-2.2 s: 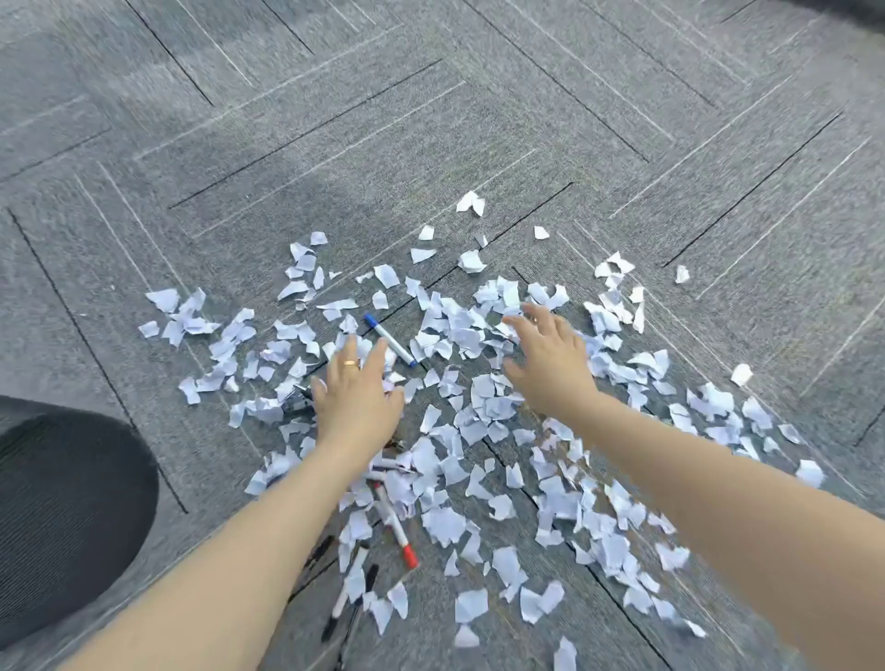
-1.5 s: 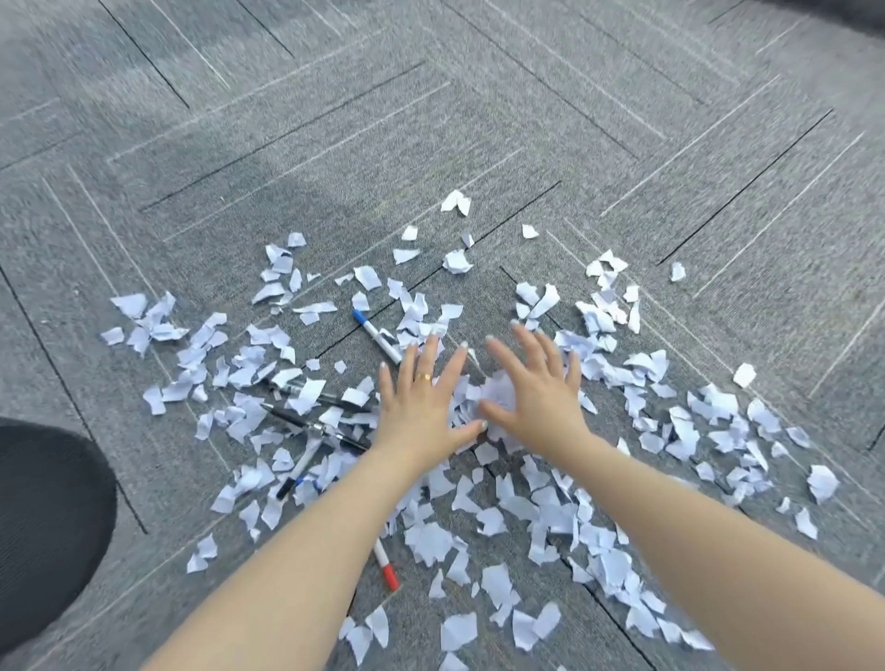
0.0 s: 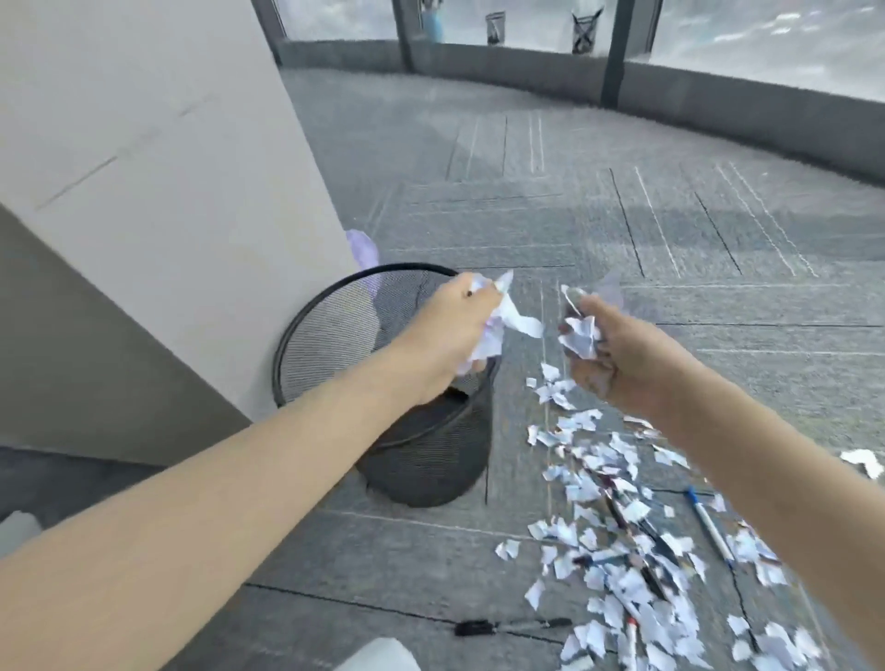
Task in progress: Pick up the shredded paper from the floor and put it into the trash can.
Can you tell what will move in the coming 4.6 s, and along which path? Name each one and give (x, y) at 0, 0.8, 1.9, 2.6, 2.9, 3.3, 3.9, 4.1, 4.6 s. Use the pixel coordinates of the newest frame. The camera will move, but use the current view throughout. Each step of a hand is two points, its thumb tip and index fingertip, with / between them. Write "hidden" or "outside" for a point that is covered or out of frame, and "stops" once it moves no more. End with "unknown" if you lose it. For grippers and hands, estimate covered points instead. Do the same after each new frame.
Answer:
black pen: (636, 542) (636, 542) (636, 542) (698, 552) (734, 567) (747, 585) stops
handful of white paper scraps: (505, 318) (432, 438) stops
handful of white paper scraps: (589, 453) (589, 453) (589, 453) (589, 453) (589, 453) (589, 453) (596, 457) (606, 466) (605, 503)
left hand: (502, 285)/(496, 311) (408, 331)/(419, 332) (585, 398)/(571, 367) (557, 391)/(545, 369) (533, 386)/(543, 382) (568, 393)/(577, 378) (608, 443)/(592, 418) (639, 484)/(631, 442) (633, 474)/(617, 484)
right hand: (562, 298)/(562, 318) (444, 349)/(430, 353) (695, 614)/(687, 590) (707, 593)/(703, 583) (743, 642)/(739, 633) (762, 661)/(778, 655) (723, 670)/(756, 659) (713, 670)/(746, 656) (683, 638)/(699, 611)

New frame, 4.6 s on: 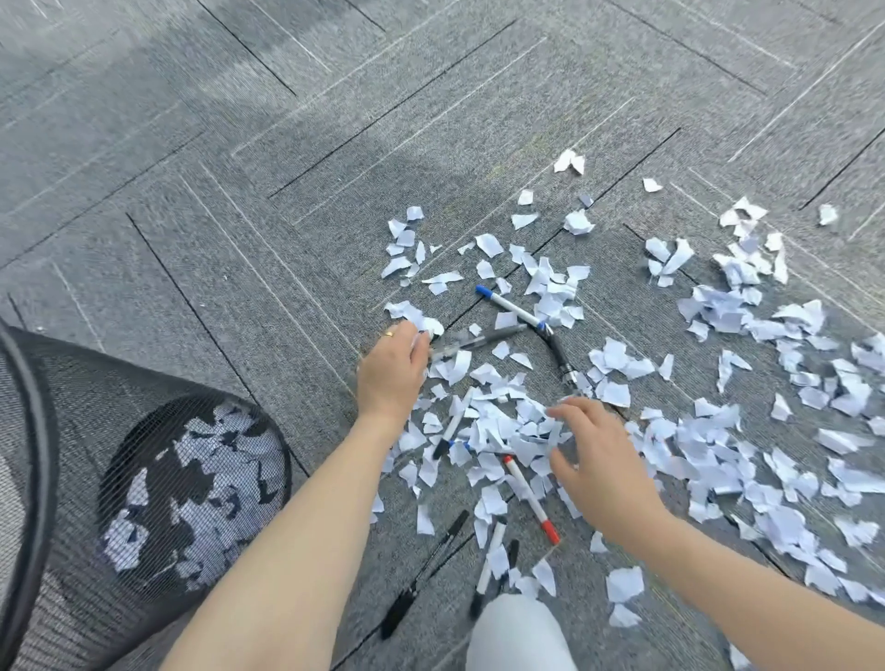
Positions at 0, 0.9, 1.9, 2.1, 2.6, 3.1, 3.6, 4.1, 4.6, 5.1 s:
black mesh trash can: (124, 484) (124, 484) (124, 484) (124, 484) (0, 456) (150, 237) stops
white marker with blue cap: hidden (491, 448) (491, 448) (491, 448) (491, 448) (491, 448) (491, 448) (485, 446) (529, 463) (664, 375)
white marker with black cap: hidden (503, 431) (503, 431) (503, 431) (503, 431) (503, 431) (503, 431) (493, 436) (580, 410) (675, 382)
handful of white paper scraps: (419, 380) (414, 423) (25, 592) (25, 592) hidden hidden hidden hidden hidden hidden
left hand: (421, 330)/(416, 351) (390, 357)/(404, 378) outside outside (69, 452)/(65, 455) (273, 321)/(270, 299) (380, 373)/(384, 384) (446, 469)/(408, 415) (473, 443)/(444, 385) (472, 429)/(442, 418)
right hand: (547, 439)/(544, 402) (520, 401)/(519, 401) outside outside (336, 313)/(321, 277) (490, 349)/(485, 332) (554, 431)/(544, 413) (515, 441)/(499, 422) (574, 461)/(559, 442) (678, 386)/(680, 394)

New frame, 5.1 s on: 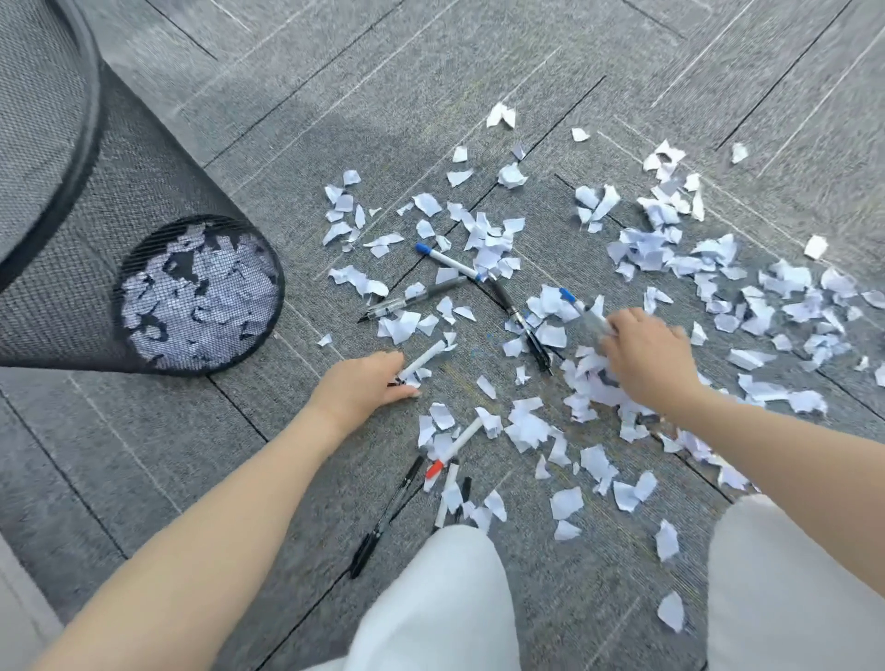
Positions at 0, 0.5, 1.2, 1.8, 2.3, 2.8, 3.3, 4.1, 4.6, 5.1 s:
white marker with blue cap: (589, 313) (573, 284) stops
white marker with black cap: (600, 318) (613, 271) stops
handful of white paper scraps: (608, 387) (652, 371) (596, 353) outside (43, 262) hidden hidden hidden hidden hidden
left hand: (421, 382)/(391, 374) (490, 345)/(470, 366) (548, 328)/(525, 355) outside outside outside outside (386, 199)/(358, 167) (403, 242)/(383, 224) (422, 233)/(420, 253)
right hand: (604, 323)/(609, 330) (632, 349)/(670, 318) (578, 342)/(596, 361) outside outside (1, 138)/outside (68, 147)/(35, 96) (626, 416)/(656, 372) (609, 416)/(651, 370) (714, 375)/(722, 352)

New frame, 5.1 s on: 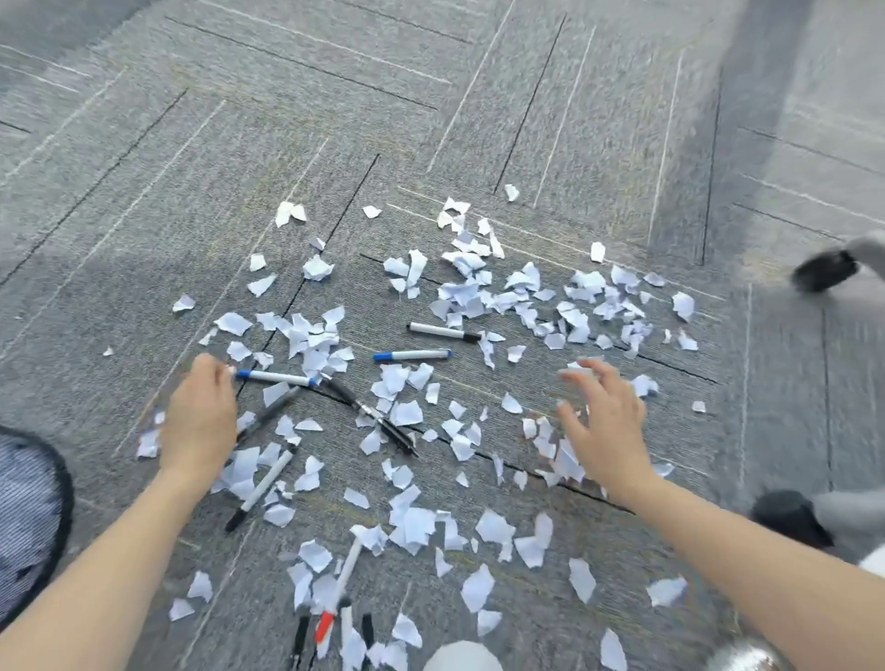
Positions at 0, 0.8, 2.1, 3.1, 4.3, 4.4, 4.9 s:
handful of white paper scraps: (622, 304) (647, 286) (283, 308) outside hidden hidden hidden
left hand: (224, 363)/(231, 384) (462, 445)/(471, 467) (21, 400)/(36, 413) outside (150, 388)/(84, 394) (148, 385)/(82, 392) (165, 396)/(87, 391)
right hand: (558, 398)/(558, 373) (645, 282)/(666, 279) (235, 302)/(237, 313) outside (261, 332)/(253, 326) (187, 326)/(184, 322) (97, 355)/(103, 343)

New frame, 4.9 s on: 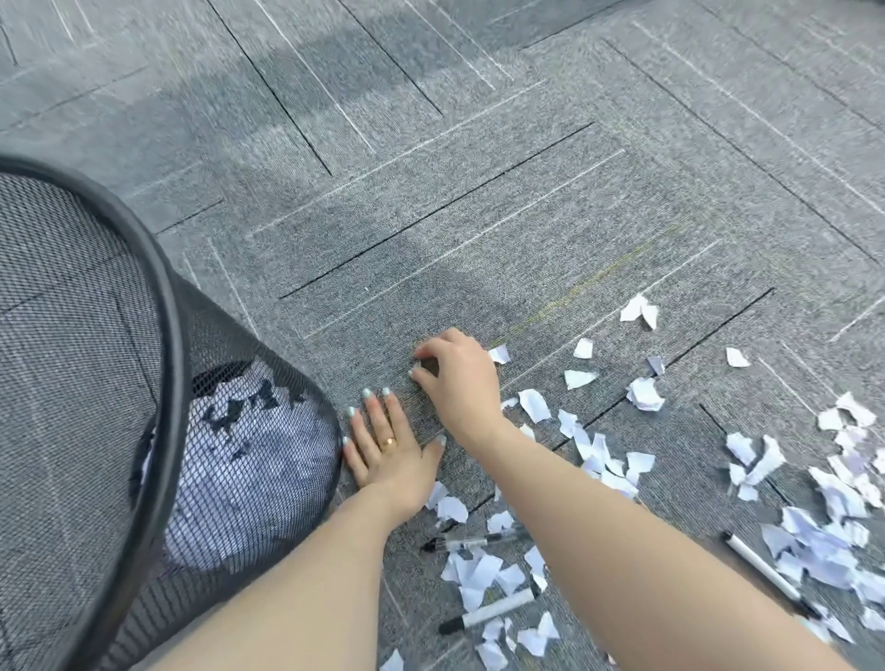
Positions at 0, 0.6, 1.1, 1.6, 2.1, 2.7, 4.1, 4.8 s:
handful of white paper scraps: (602, 457) (602, 457) (602, 457) (602, 457) (657, 478) (629, 521) outside outside
left hand: (436, 430)/(382, 385) (441, 428)/(386, 383) (441, 430)/(386, 385) (441, 432)/(385, 386) (442, 432)/(387, 384) (432, 437)/(385, 386) outside/(722, 637) outside
right hand: (412, 366)/(417, 353) (506, 398)/(508, 397) (627, 309)/(611, 301) (576, 369)/(561, 364) (514, 447)/(498, 434) (585, 515)/(595, 474) (864, 639)/(845, 620) outside

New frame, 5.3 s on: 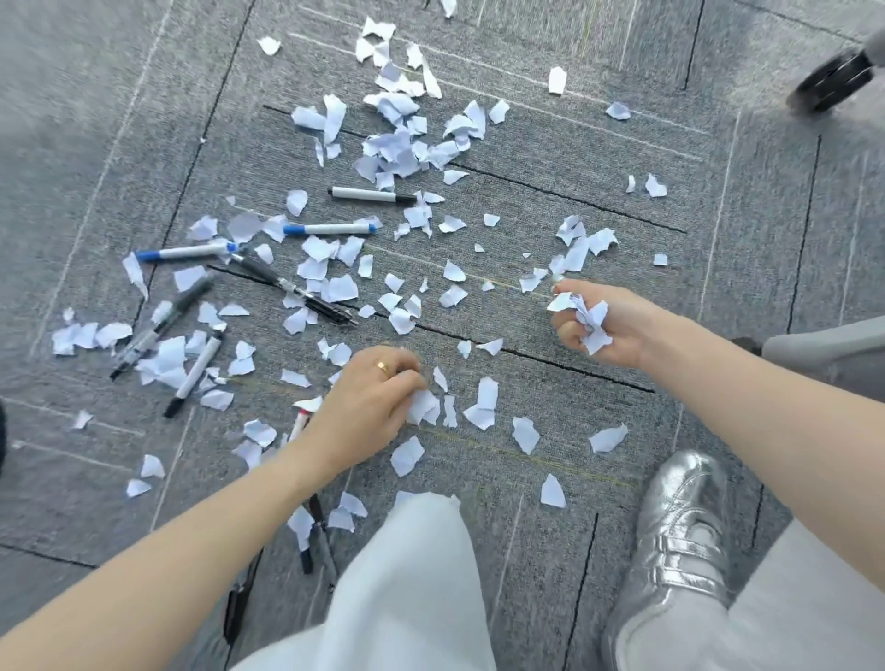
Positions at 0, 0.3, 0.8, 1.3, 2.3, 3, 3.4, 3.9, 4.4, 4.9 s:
handful of white paper scraps: (585, 320) (553, 320) (520, 306) outside outside hidden hidden hidden hidden hidden
left hand: (417, 388)/(419, 379) (444, 429)/(430, 363) (419, 301)/(412, 321) unknown
right hand: (550, 290)/(562, 295) (516, 290)/(527, 295) (469, 273)/(481, 280) outside outside outside outside (268, 166)/(275, 170) (410, 56)/(387, 44) (351, 49)/(336, 62)

